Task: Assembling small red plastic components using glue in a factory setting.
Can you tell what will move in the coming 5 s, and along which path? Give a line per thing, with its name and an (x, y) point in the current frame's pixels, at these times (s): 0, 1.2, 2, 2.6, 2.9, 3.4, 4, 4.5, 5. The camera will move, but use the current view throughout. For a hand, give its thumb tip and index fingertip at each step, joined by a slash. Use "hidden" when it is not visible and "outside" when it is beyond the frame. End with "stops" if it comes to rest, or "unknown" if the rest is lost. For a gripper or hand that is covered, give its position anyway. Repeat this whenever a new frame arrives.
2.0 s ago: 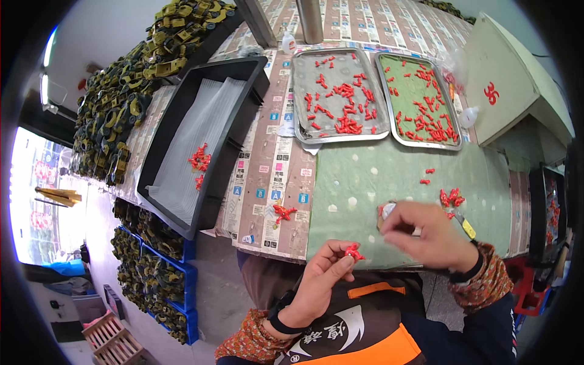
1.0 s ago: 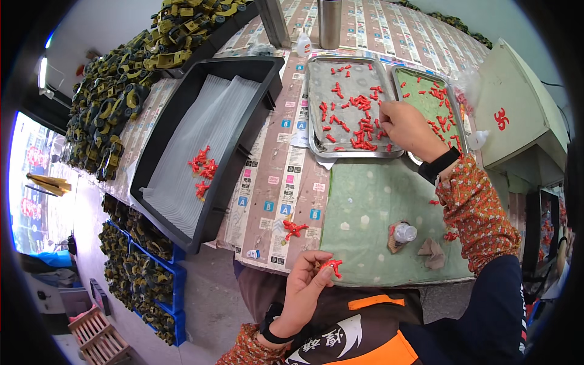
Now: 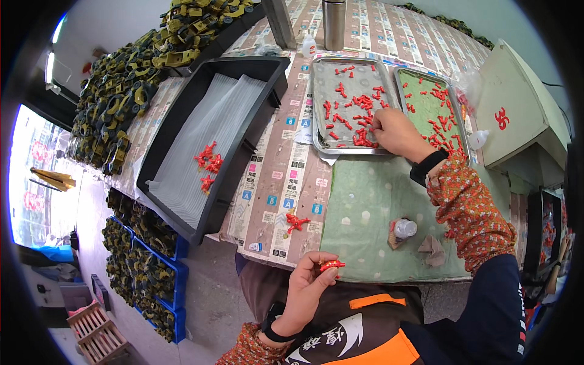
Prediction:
red toy figure body with gold trim: (331, 265) (368, 281) (368, 275) (364, 274) (364, 275) (368, 274) (365, 278) (368, 280) (370, 282)
small red plastic leg piece: hidden (385, 277) (417, 236) (412, 230) (417, 235) (408, 252) (381, 279) (379, 282) (379, 285)
left hand: (334, 270)/(333, 256) (379, 280)/(378, 273) (368, 278)/(375, 264) (363, 276)/(366, 262) (360, 275)/(367, 263) (363, 275)/(370, 264) (358, 276)/(367, 264) (363, 279)/(371, 270) (366, 282)/(373, 276)
right hand: (377, 131)/(380, 128) (393, 279)/(389, 271) (425, 240)/(426, 235) (422, 237)/(420, 231) (424, 236)/(427, 234) (413, 252)/(415, 253) (389, 281)/(393, 276) (387, 285)/(391, 278) (388, 290)/(391, 286)

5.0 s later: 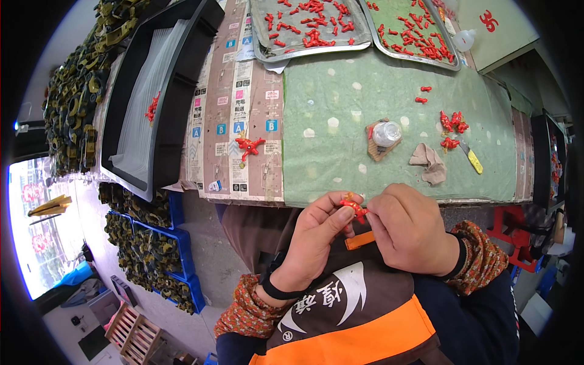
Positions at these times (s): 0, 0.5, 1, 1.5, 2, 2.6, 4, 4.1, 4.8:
red toy figure body with gold trim: (353, 208) (353, 207) (353, 207) (352, 213) (349, 212) (348, 212) (340, 214) (340, 214) (345, 216)
small red plastic leg piece: (364, 211) (362, 211) (362, 210) (366, 208) (361, 205) (360, 206) (352, 214) stops
left hand: (348, 208)/(357, 199) (350, 207)/(359, 199) (350, 207)/(358, 198) (347, 207)/(344, 187) (340, 208)/(348, 193) (353, 220)/(348, 201) (328, 214)/(340, 216) (328, 214)/(341, 216) (334, 217)/(347, 216)
right hand: (377, 216)/(379, 210) (376, 217)/(379, 212) (375, 216)/(377, 211) (373, 215)/(371, 204) (373, 207)/(369, 196) (367, 203)/(370, 197) (363, 220)/(366, 211) (363, 220)/(366, 211) unknown

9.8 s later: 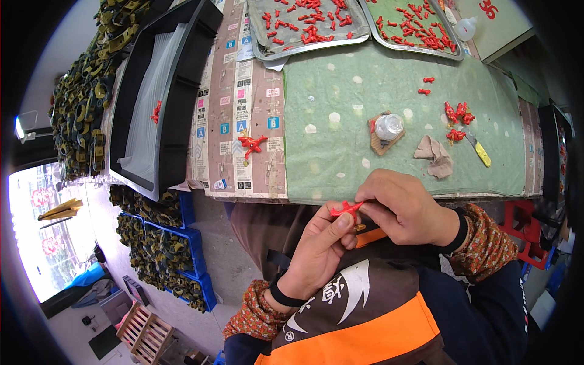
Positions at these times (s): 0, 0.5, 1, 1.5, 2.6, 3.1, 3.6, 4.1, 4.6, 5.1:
red toy figure body with gold trim: (346, 211) (347, 210) (351, 211) (352, 209) (346, 201) (347, 201) (356, 199) (358, 204) (353, 211) (356, 212)
small red plastic leg piece: (358, 205) (358, 205) (363, 205) (380, 187) (402, 125) (403, 123) (409, 148) (388, 189) (366, 214) (368, 215)
left hand: (344, 214)/(348, 210) (342, 212)/(351, 207) (345, 214)/(359, 209) (349, 215)/(361, 205) (340, 208)/(357, 200) (340, 208)/(355, 201) (350, 206)/(363, 200) (350, 209)/(364, 201) (346, 215)/(361, 209) (350, 216)/(362, 214)
right hand: (366, 209)/(365, 199) (367, 210)/(367, 199) (372, 201)/(369, 202) (389, 189)/(387, 184) (423, 131)/(412, 119) (416, 126)/(412, 115) (416, 144)/(414, 147) (396, 188)/(394, 185) (378, 218)/(380, 209) (378, 218)/(380, 209)

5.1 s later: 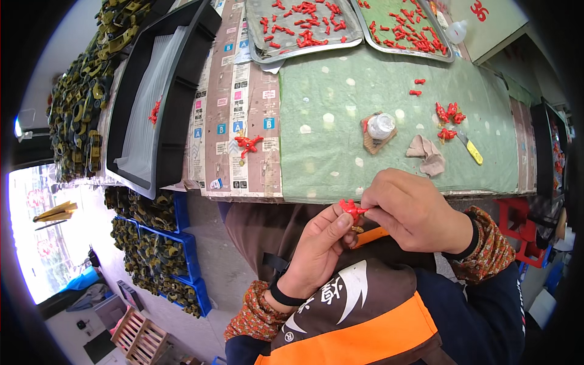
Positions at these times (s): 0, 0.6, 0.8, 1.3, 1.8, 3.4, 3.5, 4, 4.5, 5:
red toy figure body with gold trim: (350, 210) (350, 211) (350, 211) (350, 212) (351, 214) (349, 241) (349, 241) (349, 237) (349, 233) (345, 222)
small red plastic leg piece: (362, 211) (362, 212) (361, 210) (361, 212) (362, 214) (363, 237) (363, 236) (361, 231) (360, 226) (358, 221)
left hand: (344, 213)/(356, 212) (348, 217)/(354, 218) (349, 216)/(353, 219) (349, 218)/(354, 217) (350, 220)/(355, 219) (358, 245)/(354, 227) (358, 245)/(354, 227) unknown
right hand: (372, 214)/(373, 205) (369, 216)/(376, 209) (368, 215)/(375, 209) (368, 216)/(375, 210) (368, 217)/(377, 211) (376, 246)/(371, 236) (376, 246)/(372, 235) (374, 241)/(372, 231) (373, 239)/(371, 227) (371, 227)/(369, 218)

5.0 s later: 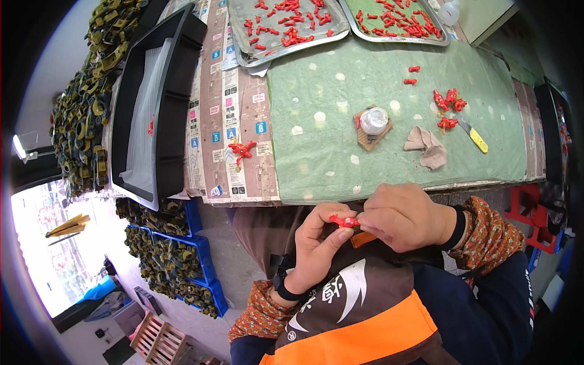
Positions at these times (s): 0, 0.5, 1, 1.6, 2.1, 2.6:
red toy figure body with gold trim: (344, 222) (343, 211) (342, 210) (342, 211) (337, 217) (339, 226)
small red plastic leg piece: (356, 222) (355, 205) (352, 202) (352, 205) (353, 208) (349, 214)
left hand: (350, 230)/(350, 217) (337, 216)/(348, 213) (332, 215)/(350, 213) (335, 216)/(347, 216) (344, 221)/(336, 209) (332, 227)/(336, 224)
right hand: (370, 226)/(367, 218) (364, 211)/(360, 199) (366, 208)/(358, 194) (360, 210)/(359, 200) (362, 216)/(357, 201) (355, 220)/(355, 210)

